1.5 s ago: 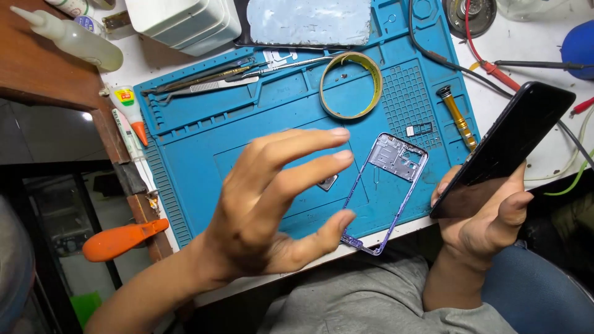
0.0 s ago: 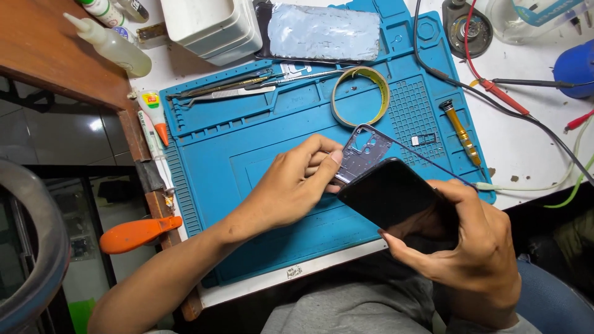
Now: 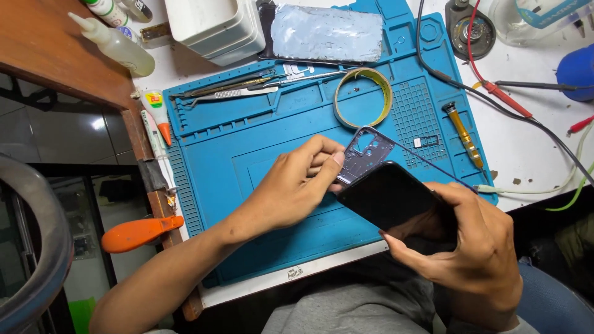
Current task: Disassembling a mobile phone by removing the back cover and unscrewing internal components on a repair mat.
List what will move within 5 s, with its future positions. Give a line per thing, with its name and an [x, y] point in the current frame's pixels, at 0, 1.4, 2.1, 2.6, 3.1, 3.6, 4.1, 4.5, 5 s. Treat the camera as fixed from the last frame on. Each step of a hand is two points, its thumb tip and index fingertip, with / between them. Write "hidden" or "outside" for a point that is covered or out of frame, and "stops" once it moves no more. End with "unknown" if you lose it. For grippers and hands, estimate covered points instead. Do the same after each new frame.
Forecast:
black-screen smartphone: [401, 208] [398, 210] [414, 191] [416, 186] [421, 187] [416, 174] [408, 175] [406, 178] [403, 178]
purple phone midframe: [404, 183] [402, 189] [409, 186] [412, 186] [417, 186] [413, 175] [406, 178] [403, 182] [400, 182]
left hand: [341, 159]/[348, 158] [347, 174]/[358, 168] [352, 174]/[359, 171] [350, 171]/[367, 161] [352, 169]/[370, 153] [349, 159]/[370, 132] [345, 150]/[361, 127] [344, 150]/[358, 131] [345, 158]/[358, 138]
right hand: [388, 232]/[431, 184] [394, 236]/[434, 187] [409, 219]/[464, 165] [408, 223]/[458, 153] [413, 222]/[465, 152] [411, 215]/[457, 143] [410, 212]/[438, 144] [411, 210]/[426, 146] [408, 217]/[418, 158]

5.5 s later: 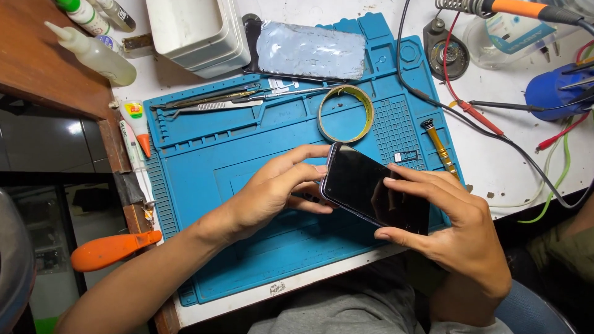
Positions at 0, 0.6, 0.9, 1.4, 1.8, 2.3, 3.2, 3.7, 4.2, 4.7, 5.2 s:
black-screen smartphone: [376, 190] [372, 192] [369, 195] [371, 204] [375, 212] [372, 225] [390, 186] [381, 190] [376, 186] stops
purple phone midframe: [374, 193] [370, 192] [369, 193] [371, 196] [375, 207] [372, 222] [390, 185] [381, 189] [376, 185] stops
left hand: [324, 168]/[342, 155] [332, 173]/[349, 161] [334, 177]/[346, 160] [339, 189]/[348, 173] [333, 206]/[342, 186] [324, 231]/[337, 212] [341, 181]/[344, 147] [340, 183]/[340, 153] [341, 187]/[342, 148] [339, 184]/[342, 155] [341, 183]/[341, 171]
right hand: [378, 235]/[387, 181] [366, 232]/[385, 187] [360, 228]/[383, 192] [363, 228]/[384, 210] [372, 244]/[384, 226] [399, 249]/[391, 244] [437, 198]/[365, 173] [426, 198]/[355, 192] [385, 212]/[375, 171] [365, 211]/[372, 171] [373, 201]/[372, 172]

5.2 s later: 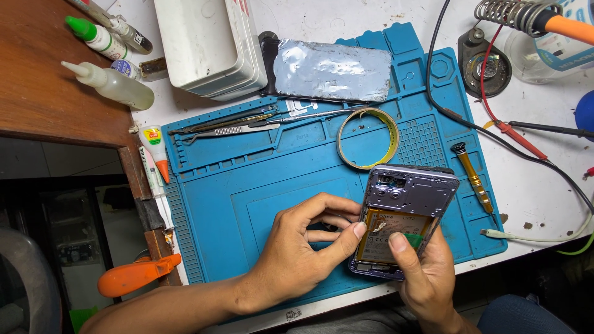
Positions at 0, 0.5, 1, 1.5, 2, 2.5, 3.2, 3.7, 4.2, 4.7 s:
black-screen smartphone: [401, 224] [406, 222] [408, 224] [401, 226] [409, 228] [394, 228] [383, 229] [379, 233] [379, 241] [376, 239]
purple phone midframe: [401, 223] [406, 222] [408, 224] [403, 227] [409, 229] [394, 228] [383, 229] [379, 233] [379, 241] [376, 239]
left hand: [363, 228]/[363, 211] [361, 229]/[360, 213] [368, 231]/[367, 219] [373, 253]/[369, 231] [366, 245]/[369, 224] [352, 226]/[359, 218] [352, 221]/[355, 218] [355, 224]/[360, 221] [361, 235]/[363, 229] [364, 238]/[366, 229]
right hand: [396, 238]/[396, 203] [433, 237]/[409, 203] [445, 226]/[410, 193] [433, 215]/[391, 216] [442, 232]/[401, 208] [431, 248]/[405, 203] [453, 209]/[435, 191] [454, 213]/[434, 196] [441, 210]/[419, 205] [440, 211]/[418, 205]

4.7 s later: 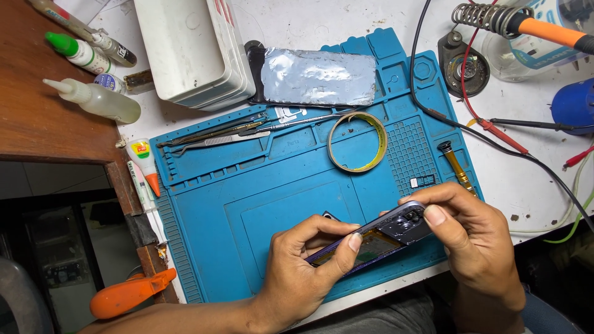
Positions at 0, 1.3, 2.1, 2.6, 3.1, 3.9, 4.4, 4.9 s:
black-screen smartphone: [369, 241] [382, 257] [384, 254] [374, 249] [370, 250] [374, 253] [372, 250] [362, 248]
purple phone midframe: [369, 241] [384, 266] [386, 268] [376, 260] [372, 261] [376, 262] [373, 254] [362, 248]
left hand: [358, 241]/[359, 232] [372, 271]/[366, 258] [377, 280]/[369, 260] [361, 262]/[362, 254] [359, 261]/[359, 257] [365, 277]/[362, 251] [371, 265]/[361, 246] [362, 255]/[359, 236]
right hand: [429, 210]/[408, 205] [428, 261]/[429, 241] [413, 271]/[432, 250] [404, 262]/[423, 240] [396, 262]/[416, 240] [404, 259]/[423, 239] [391, 254]/[410, 238] [414, 239]/[395, 222]

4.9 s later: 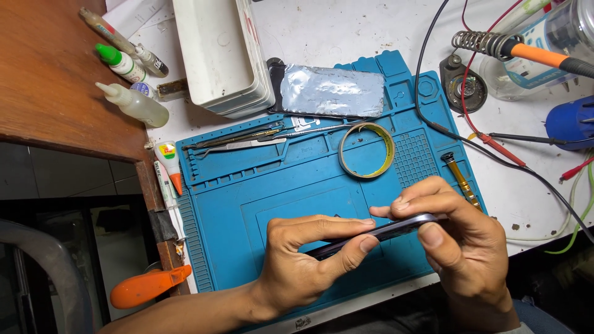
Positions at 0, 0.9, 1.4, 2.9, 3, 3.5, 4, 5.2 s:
black-screen smartphone: [373, 238] [367, 236] [368, 238] [360, 244] [361, 244] [359, 241] [361, 241] [367, 248]
purple phone midframe: [373, 238] [367, 236] [368, 238] [360, 244] [361, 244] [359, 241] [361, 241] [367, 248]
left hand: [373, 242]/[371, 226] [355, 216]/[362, 209] [358, 218]/[367, 206] [352, 224]/[356, 212] [352, 224]/[355, 211] [350, 221]/[352, 210] [346, 219]/[346, 210] [345, 235]/[342, 225]
right hand: [420, 229]/[403, 215] [394, 189]/[367, 185] [397, 190]/[369, 186] [410, 209]/[381, 197] [410, 210]/[382, 196] [412, 209]/[380, 193] [414, 207]/[382, 188] [412, 226]/[388, 198]

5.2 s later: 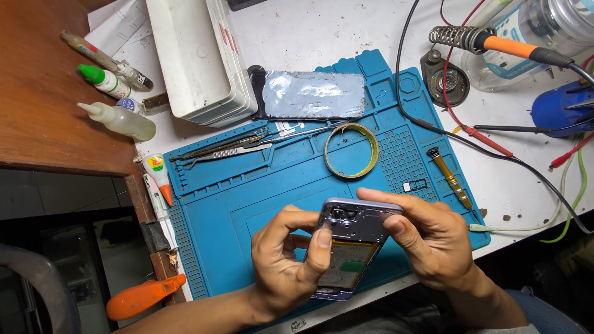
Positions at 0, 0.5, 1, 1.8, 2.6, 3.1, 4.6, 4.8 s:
black-screen smartphone: [349, 249] [332, 236] [307, 212] [277, 191] [321, 195] [394, 199] [418, 239] [428, 236]
purple phone midframe: [349, 249] [332, 235] [307, 211] [276, 190] [321, 194] [395, 201] [420, 250] [431, 246]
left hand: [325, 237]/[324, 227] [302, 207]/[307, 202] [275, 189]/[281, 184] [231, 181]/[240, 182] [290, 189]/[290, 185] [351, 239]/[355, 207] [370, 273]/[375, 254] [372, 275]/[378, 245]
right hand: [392, 225]/[369, 198] [370, 222]/[349, 192] [343, 253]/[327, 213] [308, 263]/[307, 224] [338, 227]/[347, 177] [397, 213]/[424, 157] [388, 269]/[440, 200] [398, 261]/[443, 194]

